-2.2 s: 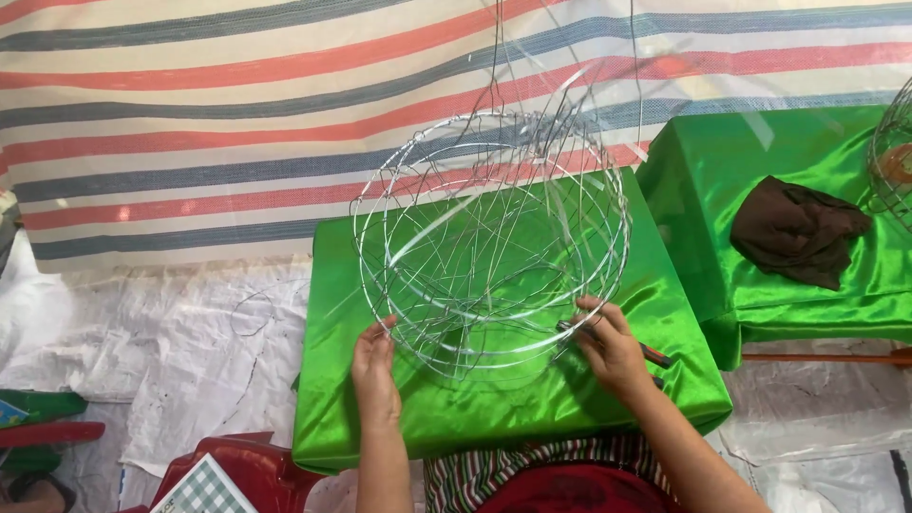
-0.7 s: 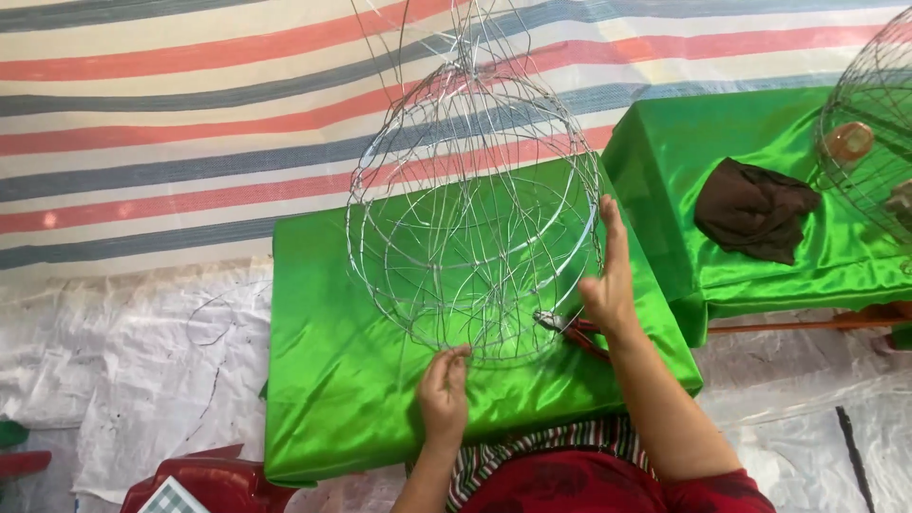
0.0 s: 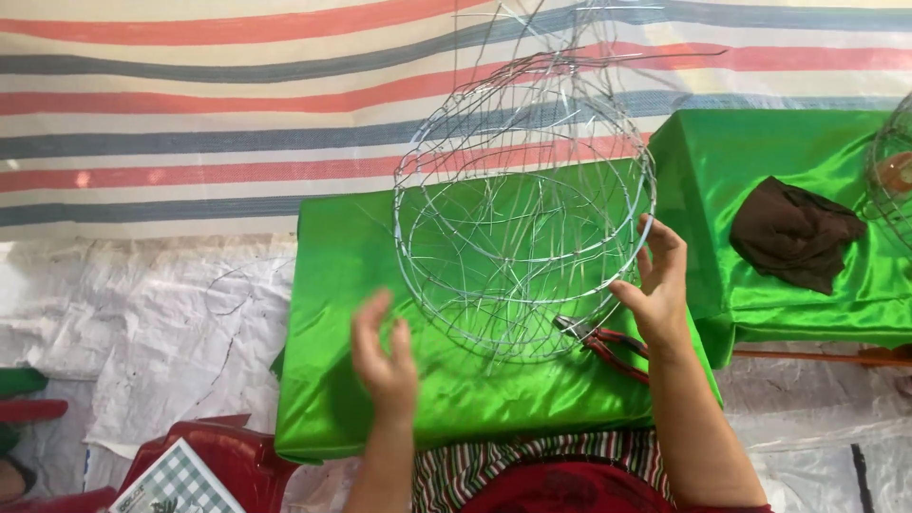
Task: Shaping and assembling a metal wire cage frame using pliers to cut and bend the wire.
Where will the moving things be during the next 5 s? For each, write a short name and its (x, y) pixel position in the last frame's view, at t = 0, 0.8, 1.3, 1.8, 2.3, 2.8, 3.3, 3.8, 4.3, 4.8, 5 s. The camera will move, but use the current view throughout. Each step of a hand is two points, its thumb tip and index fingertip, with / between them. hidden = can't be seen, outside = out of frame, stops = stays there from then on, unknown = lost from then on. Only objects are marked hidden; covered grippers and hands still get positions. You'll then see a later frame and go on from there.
silver wire cage frame: (524, 202) (510, 180) (522, 203) (515, 205) (514, 209) (510, 209) (513, 211) (507, 189) (514, 185) (519, 190) (516, 192)
left hand: (398, 320)/(391, 301) (508, 385)/(447, 359) (458, 339)/(387, 311) (467, 334)/(404, 272) (490, 340)/(389, 265) (483, 308)/(419, 238) (489, 311)/(414, 236) (495, 332)/(407, 276) (496, 323)/(418, 277) (509, 328)/(440, 297) (495, 334)/(430, 302)
right hand: (611, 282)/(650, 227) (574, 147)/(582, 107) (711, 190)/(699, 146) (568, 334)/(630, 233) (579, 308)/(622, 242) (591, 311)/(613, 258) (598, 307)/(614, 260) (597, 263)/(623, 215) (605, 244)/(625, 219) (608, 250)/(630, 232) (611, 249)/(626, 234)

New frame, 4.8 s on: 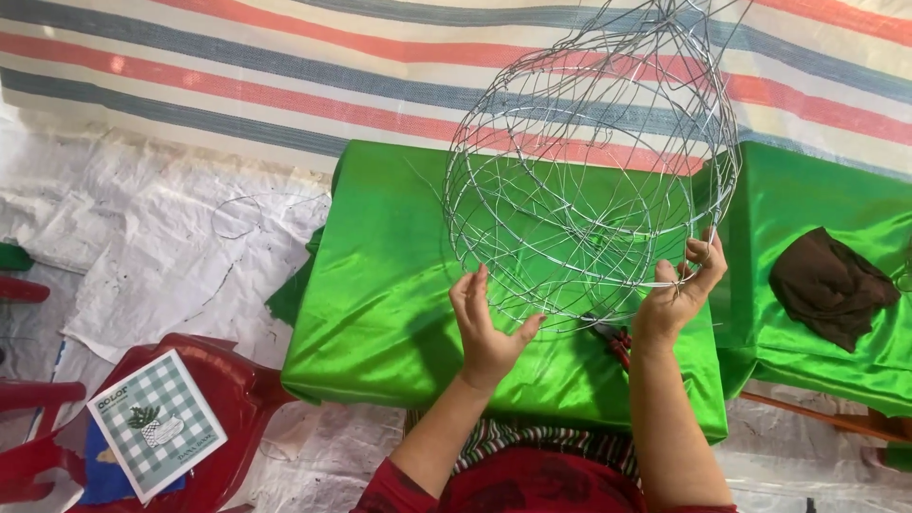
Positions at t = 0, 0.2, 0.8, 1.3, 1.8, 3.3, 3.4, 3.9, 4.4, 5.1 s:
silver wire cage frame: (591, 178) (587, 180) (597, 169) (598, 165) (597, 168) (575, 156) (576, 158) stops
left hand: (544, 314)/(484, 266) (529, 316)/(472, 270) (523, 320)/(456, 258) (515, 303)/(455, 242) (517, 306)/(464, 256) (516, 314)/(490, 278) (512, 304)/(491, 268) (509, 290)/(509, 283) (519, 295)/(517, 289) (540, 296)/(539, 287)
right hand: (664, 260)/(690, 247) (665, 260)/(687, 248) (670, 255)/(699, 240) (670, 252)/(698, 240) (675, 253)/(697, 244) (563, 296)/(594, 274) (563, 292)/(588, 267) (563, 290)/(563, 279) (562, 290)/(558, 284) (558, 301)/(557, 287)

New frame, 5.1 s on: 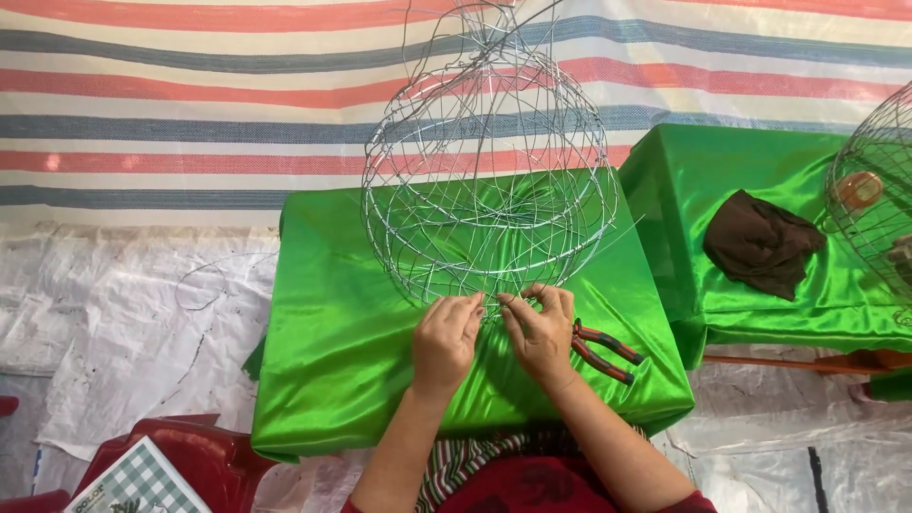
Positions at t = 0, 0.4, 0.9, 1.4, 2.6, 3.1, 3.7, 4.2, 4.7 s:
left hand: (482, 307)/(481, 299) (487, 302)/(482, 292) (478, 293)/(476, 285) (477, 287)/(473, 286) (469, 317)/(417, 298) (467, 307)/(420, 296) (473, 299)/(420, 271) (468, 297)/(420, 274) (414, 286)/(365, 259)
right hand: (505, 308)/(501, 295) (499, 310)/(497, 300) (499, 305)/(497, 300) (495, 309)/(496, 302) (521, 315)/(530, 308) (498, 303)/(499, 281) (500, 309)/(493, 295) (496, 308)/(494, 298) (556, 287)/(558, 270)

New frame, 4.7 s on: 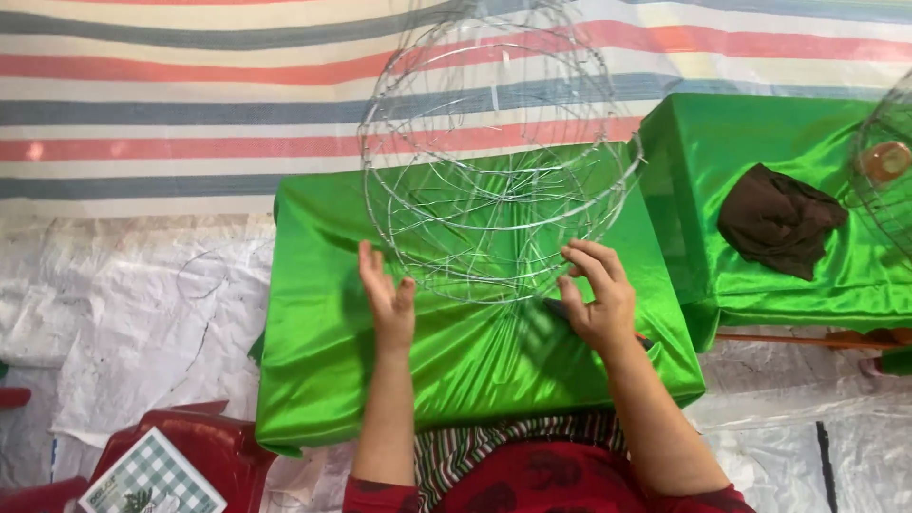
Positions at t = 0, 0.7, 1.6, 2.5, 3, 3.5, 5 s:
silver wire cage frame: (499, 154) (493, 152) (475, 142) (462, 176) (463, 185) (458, 186) (430, 165)
left hand: (414, 275)/(363, 247) (417, 251)/(380, 240) (418, 277)/(371, 250) (505, 353)/(437, 328) (428, 351)/(354, 321) (458, 322)/(372, 282) (420, 294)/(352, 267)
right hand: (563, 274)/(566, 255) (512, 303)/(526, 270) (487, 309)/(532, 259) (553, 304)/(598, 252) (553, 289)/(586, 232) (545, 288)/(575, 244) (553, 290)/(554, 272)

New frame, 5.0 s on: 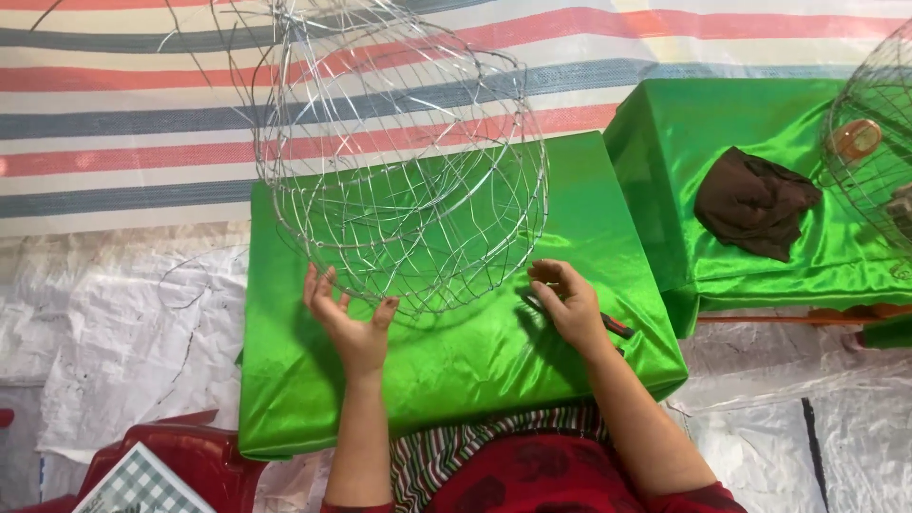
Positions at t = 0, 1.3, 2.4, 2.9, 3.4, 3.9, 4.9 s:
silver wire cage frame: (402, 164) (406, 186) (407, 185) (394, 192) (395, 195) (406, 192) (404, 194)
left hand: (398, 295)/(328, 271) (353, 329)/(303, 287) (455, 357)/(423, 349) (420, 355)/(396, 355) (420, 355)/(395, 356) (428, 362)/(428, 354) (435, 347)/(430, 346)
right hand: (533, 285)/(533, 266) (538, 270)/(535, 269) (494, 328)/(483, 320) (462, 351)/(459, 347) (454, 360)/(451, 359) (450, 362)/(448, 355) (445, 351)/(447, 352)

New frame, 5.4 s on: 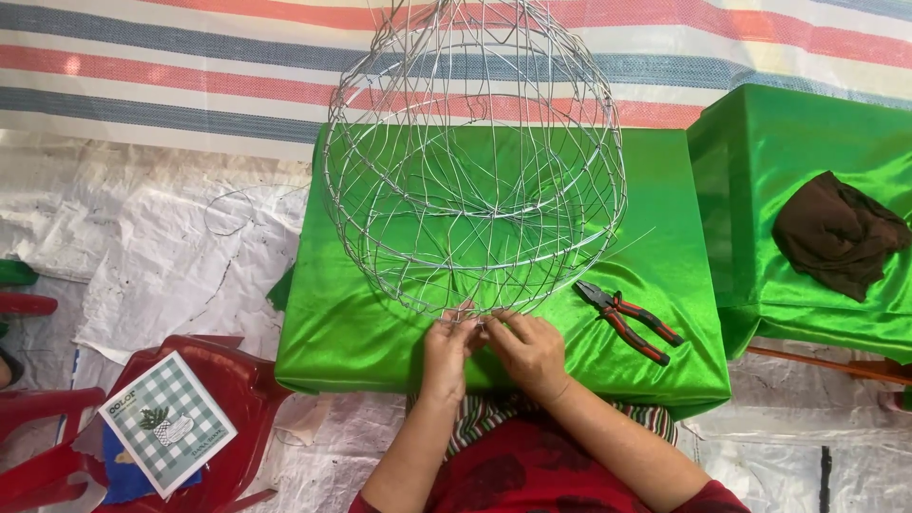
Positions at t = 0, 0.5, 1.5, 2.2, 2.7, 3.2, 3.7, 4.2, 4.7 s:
silver wire cage frame: (476, 157) (473, 157) (468, 160) (469, 160) (473, 154) (479, 152) (481, 154) (489, 156) (495, 155)
red and black pliers: (627, 318) (627, 318) (627, 318) (618, 316) (604, 330) (514, 352) (507, 338) (514, 342) (507, 356)
left hand: (473, 320)/(467, 315) (475, 319)/(465, 312) (480, 317)/(473, 311) (471, 313)/(470, 312) (467, 311)/(471, 310) (456, 295)/(461, 304) (457, 300)/(459, 306) (463, 315)/(463, 299) (462, 312)/(464, 292)
right hand: (486, 327)/(487, 324) (486, 326)/(487, 320) (487, 323)/(490, 322) (614, 334)/(638, 299) (618, 349)/(604, 323) (521, 372)/(512, 371) (521, 349)/(511, 346) (526, 348)/(511, 347) (518, 352)/(502, 357)

